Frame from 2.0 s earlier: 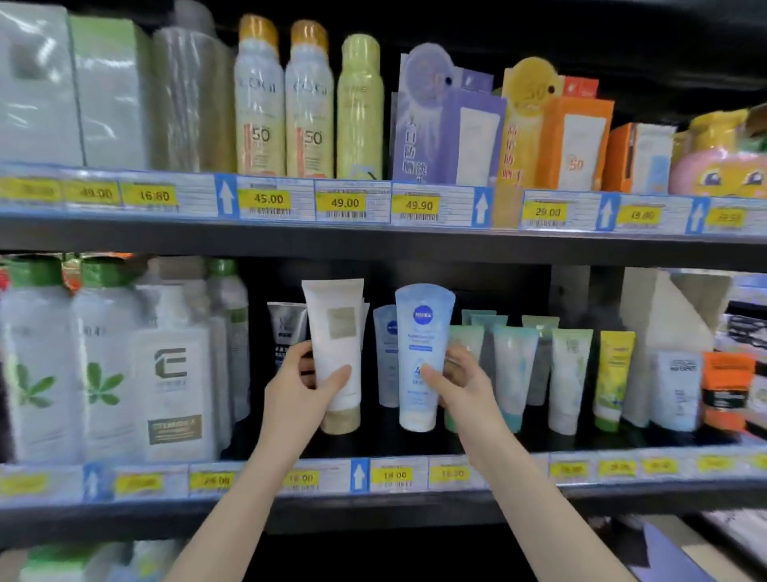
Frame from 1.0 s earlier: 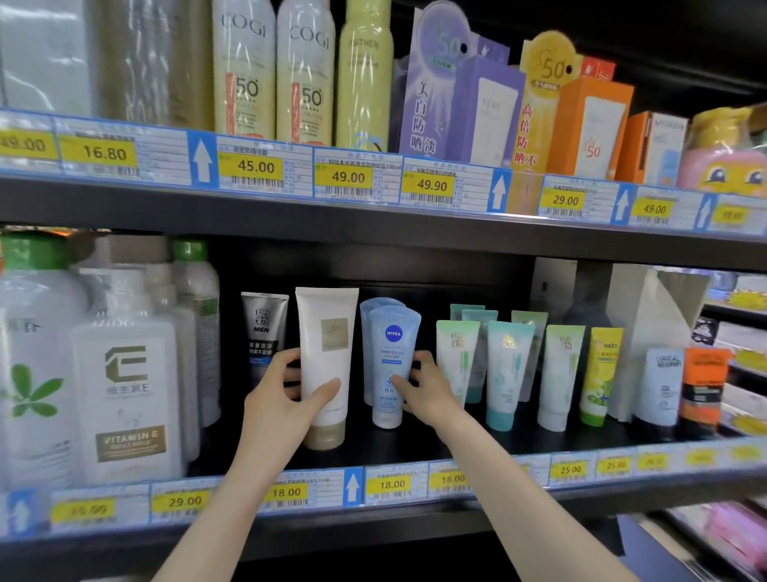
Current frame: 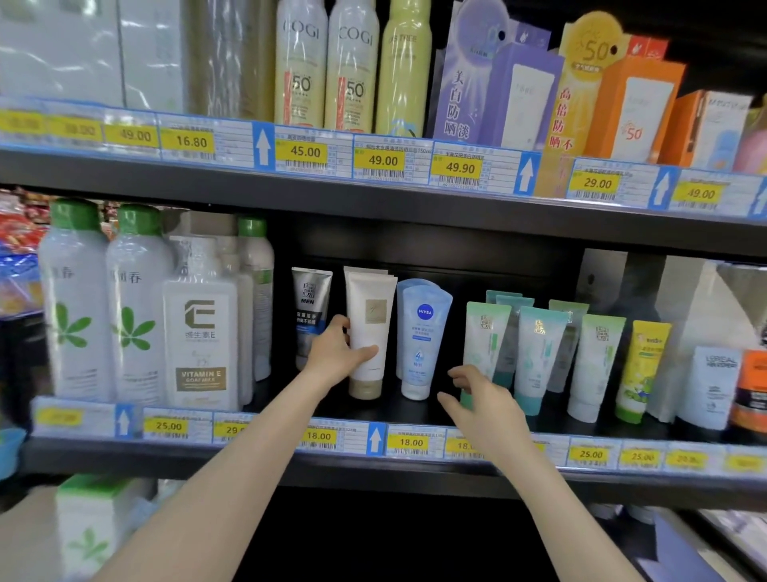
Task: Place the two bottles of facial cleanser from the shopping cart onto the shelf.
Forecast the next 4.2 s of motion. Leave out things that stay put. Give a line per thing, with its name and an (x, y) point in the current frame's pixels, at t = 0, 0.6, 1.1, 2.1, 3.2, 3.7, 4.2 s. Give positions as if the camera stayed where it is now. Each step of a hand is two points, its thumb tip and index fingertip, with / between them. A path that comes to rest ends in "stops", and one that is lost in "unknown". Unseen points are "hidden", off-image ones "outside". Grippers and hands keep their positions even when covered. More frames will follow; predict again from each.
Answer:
white cleanser tube with gold cap: (370, 334) (366, 334) (366, 315) hidden hidden hidden hidden
left hand: (375, 347)/(355, 326) (369, 350)/(354, 327) (400, 352)/(386, 333) outside outside outside outside
right hand: (438, 387)/(448, 362) (439, 387)/(448, 368) (514, 394)/(517, 373) unknown

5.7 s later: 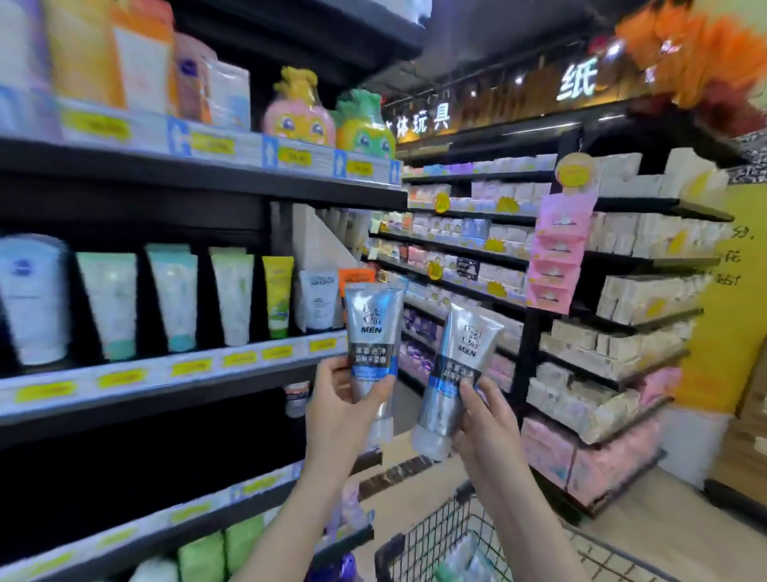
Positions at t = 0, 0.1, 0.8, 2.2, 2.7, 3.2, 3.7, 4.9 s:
silver men's cleanser tube: (374, 354) (331, 346) outside outside outside outside outside outside
silver men's cleanser tube: (455, 378) (421, 366) (114, 354) outside outside outside outside outside
left hand: (393, 376)/(363, 364) (353, 368)/(322, 354) outside outside outside outside outside outside
right hand: (458, 382)/(457, 371) (423, 372)/(423, 362) (126, 352)/(143, 339) outside outside outside outside outside

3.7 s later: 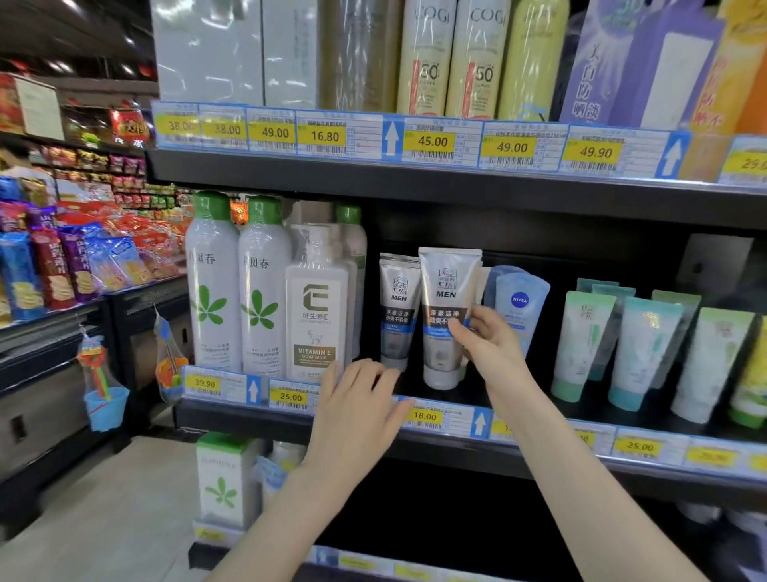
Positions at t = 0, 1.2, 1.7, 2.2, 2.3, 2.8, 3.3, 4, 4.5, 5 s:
silver men's cleanser tube: (446, 317) (394, 331) stops
left hand: (405, 396)/(391, 386) (382, 430)/(372, 391) (413, 435)/(397, 399) outside outside unknown
right hand: (448, 319)/(451, 306) (396, 343)/(403, 326) (550, 386)/(555, 358) outside unknown

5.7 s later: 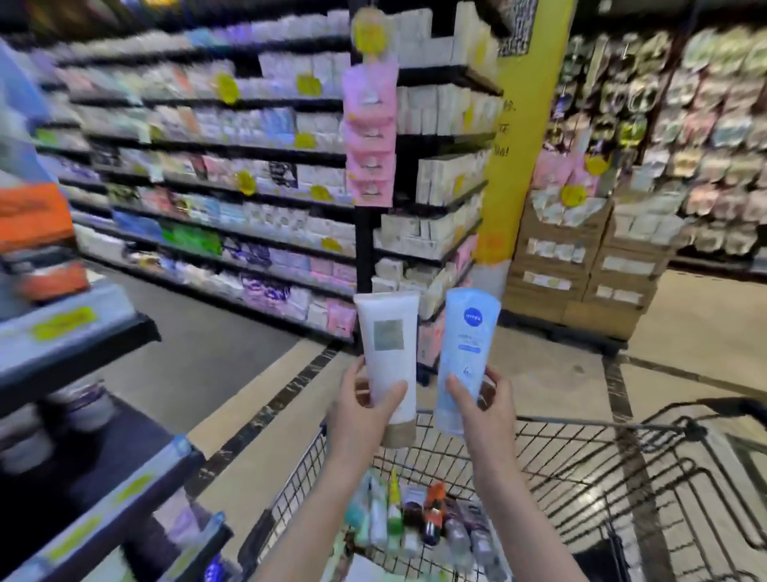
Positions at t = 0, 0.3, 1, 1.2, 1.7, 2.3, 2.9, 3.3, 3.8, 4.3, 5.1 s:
white cleanser tube with gold cap: (389, 365) (277, 341) hidden hidden hidden hidden hidden hidden hidden hidden hidden
light blue Nivea tube: (465, 358) (377, 310) hidden hidden hidden hidden hidden hidden hidden hidden hidden
left hand: (408, 382)/(380, 357) (314, 360)/(271, 330) unknown
right hand: (449, 376)/(473, 361) (363, 336)/(387, 313) unknown

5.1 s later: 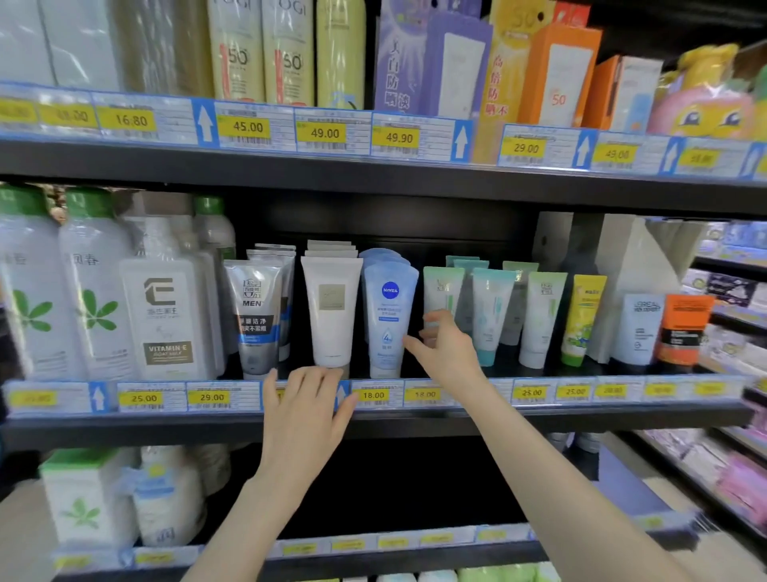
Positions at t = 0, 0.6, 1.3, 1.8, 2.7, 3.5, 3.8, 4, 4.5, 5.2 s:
left hand: (351, 389)/(332, 381) (656, 504)/(649, 469) outside outside outside outside outside outside outside outside
right hand: (402, 333)/(424, 315) (760, 498)/(757, 461) outside outside outside outside outside outside outside outside

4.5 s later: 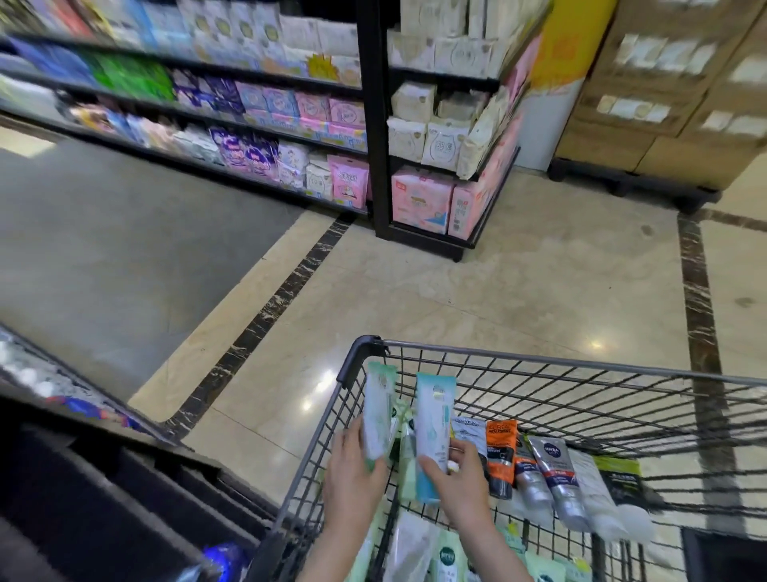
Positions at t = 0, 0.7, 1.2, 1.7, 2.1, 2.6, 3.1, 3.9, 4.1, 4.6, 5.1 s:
teal and white cleanser tube: (434, 432) (400, 342) hidden hidden hidden hidden hidden hidden hidden hidden hidden

